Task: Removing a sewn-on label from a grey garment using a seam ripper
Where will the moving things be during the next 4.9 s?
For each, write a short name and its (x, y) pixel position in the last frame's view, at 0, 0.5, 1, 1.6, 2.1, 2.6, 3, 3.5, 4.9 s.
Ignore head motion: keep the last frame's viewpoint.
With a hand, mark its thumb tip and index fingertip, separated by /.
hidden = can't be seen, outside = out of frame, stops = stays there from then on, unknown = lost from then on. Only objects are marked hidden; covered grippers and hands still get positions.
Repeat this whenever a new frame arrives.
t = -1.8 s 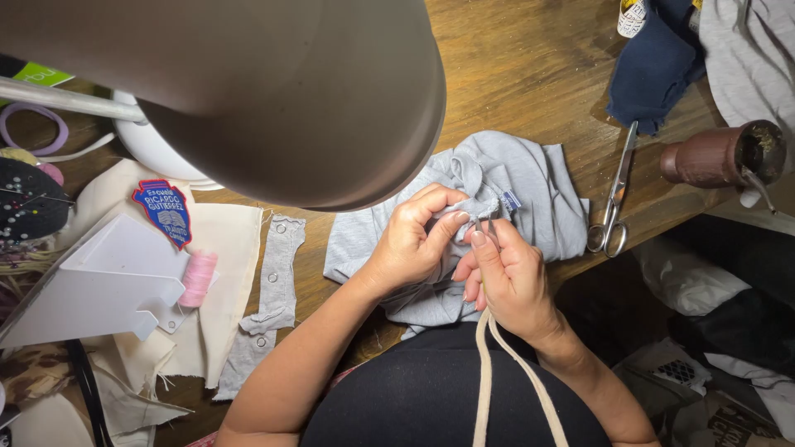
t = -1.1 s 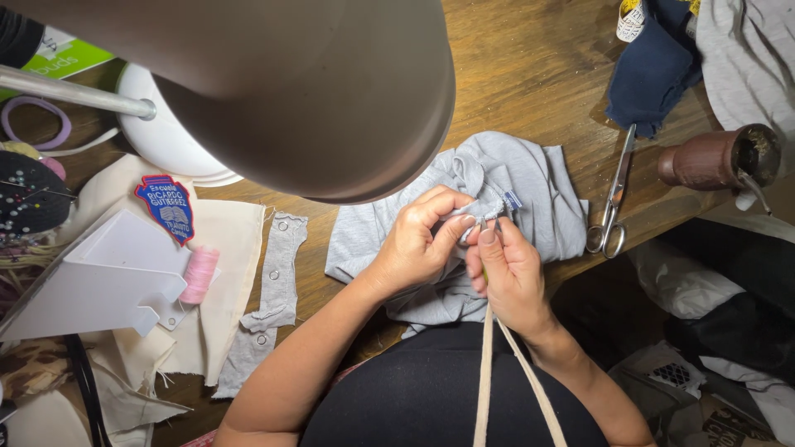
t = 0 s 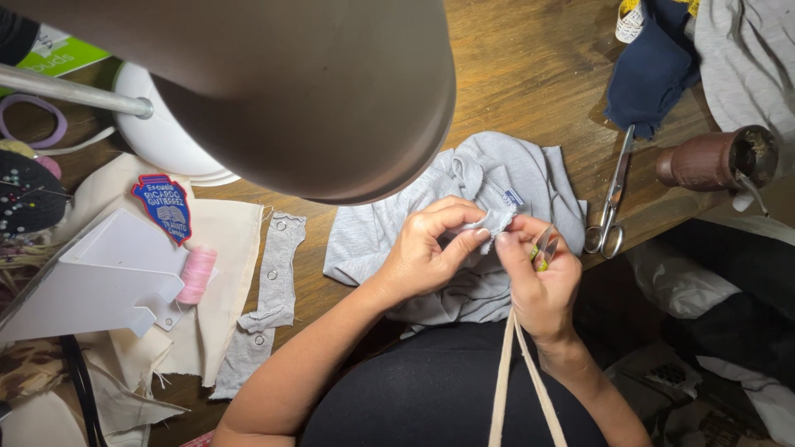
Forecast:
grey garment with blue label: (472, 214) (474, 206) (475, 208) (470, 205) (476, 201) (492, 208) (487, 257) (466, 236) (474, 236)
yellow-green thread snips: (542, 250) (534, 258) (536, 256) (535, 265) (531, 273) (511, 253) (585, 173) (486, 228) (492, 237)
left hand: (485, 228)/(491, 222) (484, 231)/(495, 231) (491, 248)/(497, 224) (484, 227)/(492, 230) (475, 217)/(475, 227) (487, 198)/(485, 216) (475, 203)/(473, 213) (439, 187)/(441, 172) (455, 196)/(459, 206)
right hand: (498, 237)/(510, 222) (487, 247)/(512, 220) (502, 239)/(503, 228) (491, 243)/(507, 227) (517, 276)/(508, 250) (461, 253)/(475, 249) (543, 175)/(552, 179) (487, 187)/(453, 228) (489, 189)/(466, 242)

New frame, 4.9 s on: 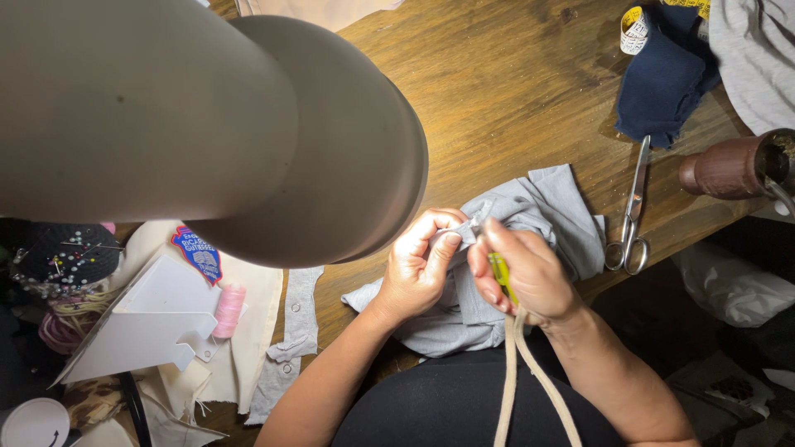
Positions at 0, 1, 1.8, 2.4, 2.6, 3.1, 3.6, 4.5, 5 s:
grey garment with blue label: (478, 267) (477, 273) (480, 269) (483, 267) (483, 267) (481, 268) (484, 277) (488, 268) (498, 255)
yellow-green thread snips: (498, 266) (531, 242) (508, 272) (509, 284) (507, 281) (509, 289) (528, 262) (567, 232) (519, 309)
left hand: (457, 230)/(463, 238) (465, 251)/(464, 256) (466, 248)/(468, 255) (475, 249)/(476, 257) (474, 250)/(475, 258) (479, 254)/(481, 261) (480, 266)/(481, 278) (488, 275)/(483, 277) (487, 284)/(479, 280)
right hand: (492, 219)/(474, 271) (497, 231)/(494, 215) (504, 282)/(485, 267) (518, 267)/(487, 283) (512, 268)/(486, 286) (502, 267)/(491, 295) (497, 263)/(497, 252) (544, 227)/(534, 210) (529, 292)/(493, 315)

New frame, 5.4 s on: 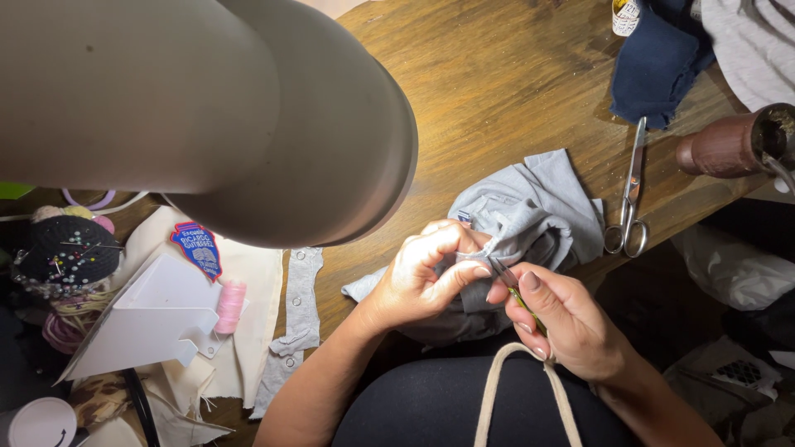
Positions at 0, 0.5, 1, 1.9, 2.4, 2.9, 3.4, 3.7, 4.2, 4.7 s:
grey garment with blue label: (494, 236) (495, 236) (495, 244) (485, 247) (489, 251) (495, 242) (492, 241) (488, 242) (480, 265) (470, 259)
yellow-green thread snips: (517, 292) (508, 283) (538, 297) (535, 244) (568, 276) (518, 293) (512, 285) (503, 273) (518, 244) (527, 230)
left hand: (486, 268)/(473, 267) (488, 269)/(483, 272) (483, 262)/(481, 265) (491, 276)/(475, 272) (479, 269)/(478, 261) (481, 269)/(481, 265) (487, 274)/(481, 268) (482, 260)/(477, 257) (472, 258)/(471, 260) (444, 240)/(446, 255)
right hand: (528, 275)/(494, 302) (513, 270)/(497, 302) (541, 278)/(515, 294) (500, 244)/(504, 252) (591, 278)/(557, 285) (529, 276)/(495, 299) (524, 276)/(495, 300) (504, 258)/(492, 279) (482, 243)/(485, 229) (488, 231)/(490, 215)

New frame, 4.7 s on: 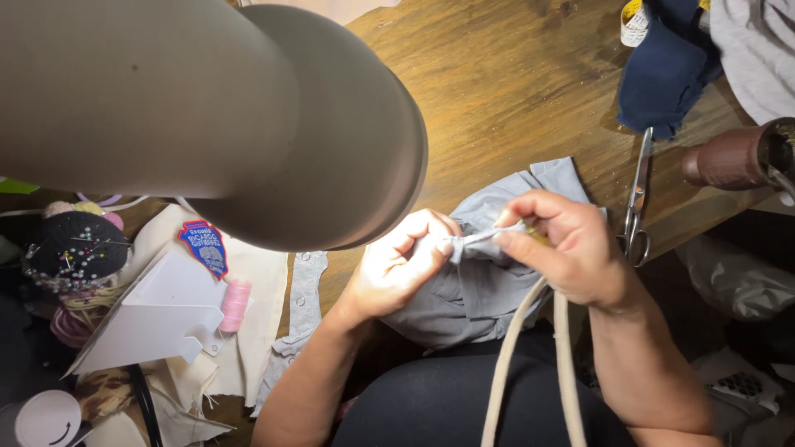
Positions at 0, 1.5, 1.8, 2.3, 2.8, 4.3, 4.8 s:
grey garment with blue label: (478, 261) (499, 242) (501, 241) (503, 244) (496, 260) (497, 243) (500, 247)
yellow-green thread snips: (535, 233) (519, 298) (521, 298) (516, 286) (564, 270) (520, 298) (523, 300)
left hand: (452, 241)/(454, 256) (483, 264)/(480, 259) (486, 268)/(483, 261) (492, 270)/(489, 269) (487, 264)/(486, 267) (479, 268)/(479, 269) (488, 278)/(484, 268)
right hand: (496, 234)/(499, 218) (531, 286)/(492, 299) (531, 286)/(493, 297) (519, 275)/(503, 305) (510, 286)/(515, 232) (533, 284)/(495, 305) (533, 276)/(496, 306)

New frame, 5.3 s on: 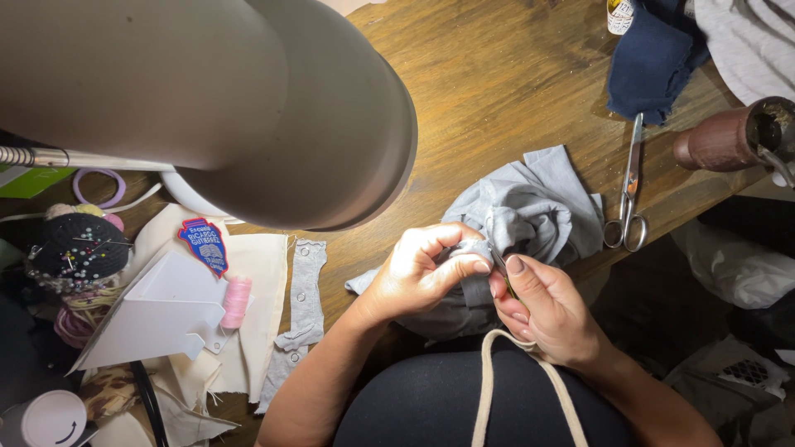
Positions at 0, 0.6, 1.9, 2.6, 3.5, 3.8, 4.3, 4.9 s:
grey garment with blue label: (491, 233) (489, 243) (490, 235) (487, 245) (485, 250) (480, 261) (478, 258) (472, 259)
yellow-green thread snips: (506, 276) (531, 233) (513, 281) (556, 292) (550, 280) (511, 247) (512, 240) (525, 227)
left hand: (484, 262)/(484, 260) (484, 256)/(485, 259) (471, 244)/(479, 254) (464, 244)/(473, 267) (461, 236)/(465, 241) (467, 250)/(462, 240) (478, 243)/(479, 230) (468, 234)/(468, 200)
right hand: (513, 260)/(498, 294) (500, 239)/(502, 243) (519, 261)/(493, 292) (568, 256)/(527, 286) (514, 288)/(515, 273) (472, 252)/(474, 242) (480, 244)/(480, 249) (492, 208)/(491, 220)

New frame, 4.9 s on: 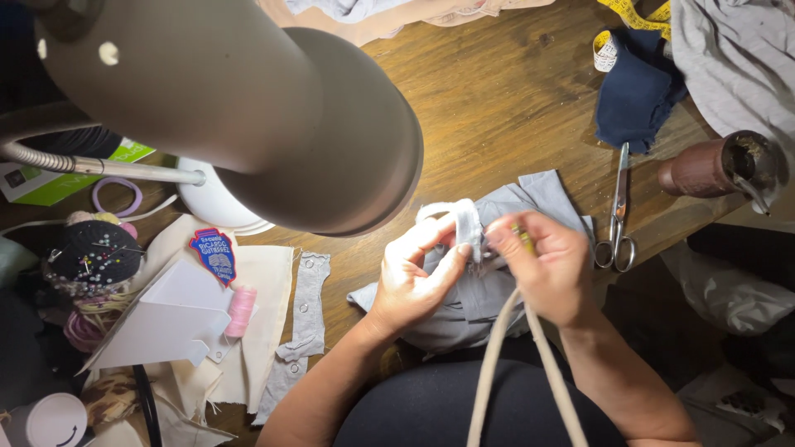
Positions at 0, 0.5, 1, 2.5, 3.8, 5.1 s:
grey garment with blue label: (472, 267) (472, 266) (467, 270) (469, 271) (466, 282) (486, 250)
yellow-green thread snips: (522, 238) (536, 224) (529, 182) (491, 236) (528, 226) (576, 235)
left hand: (468, 244)/(469, 212) (458, 244)/(447, 194) (461, 240)/(427, 184) (444, 228)/(408, 185) (486, 248)/(471, 202) (498, 282)/(451, 300)
right hand: (491, 221)/(490, 232) (506, 209)/(508, 221) (498, 179)/(496, 183) (462, 236)/(463, 240) (488, 228)/(480, 238) (520, 260)/(568, 269)

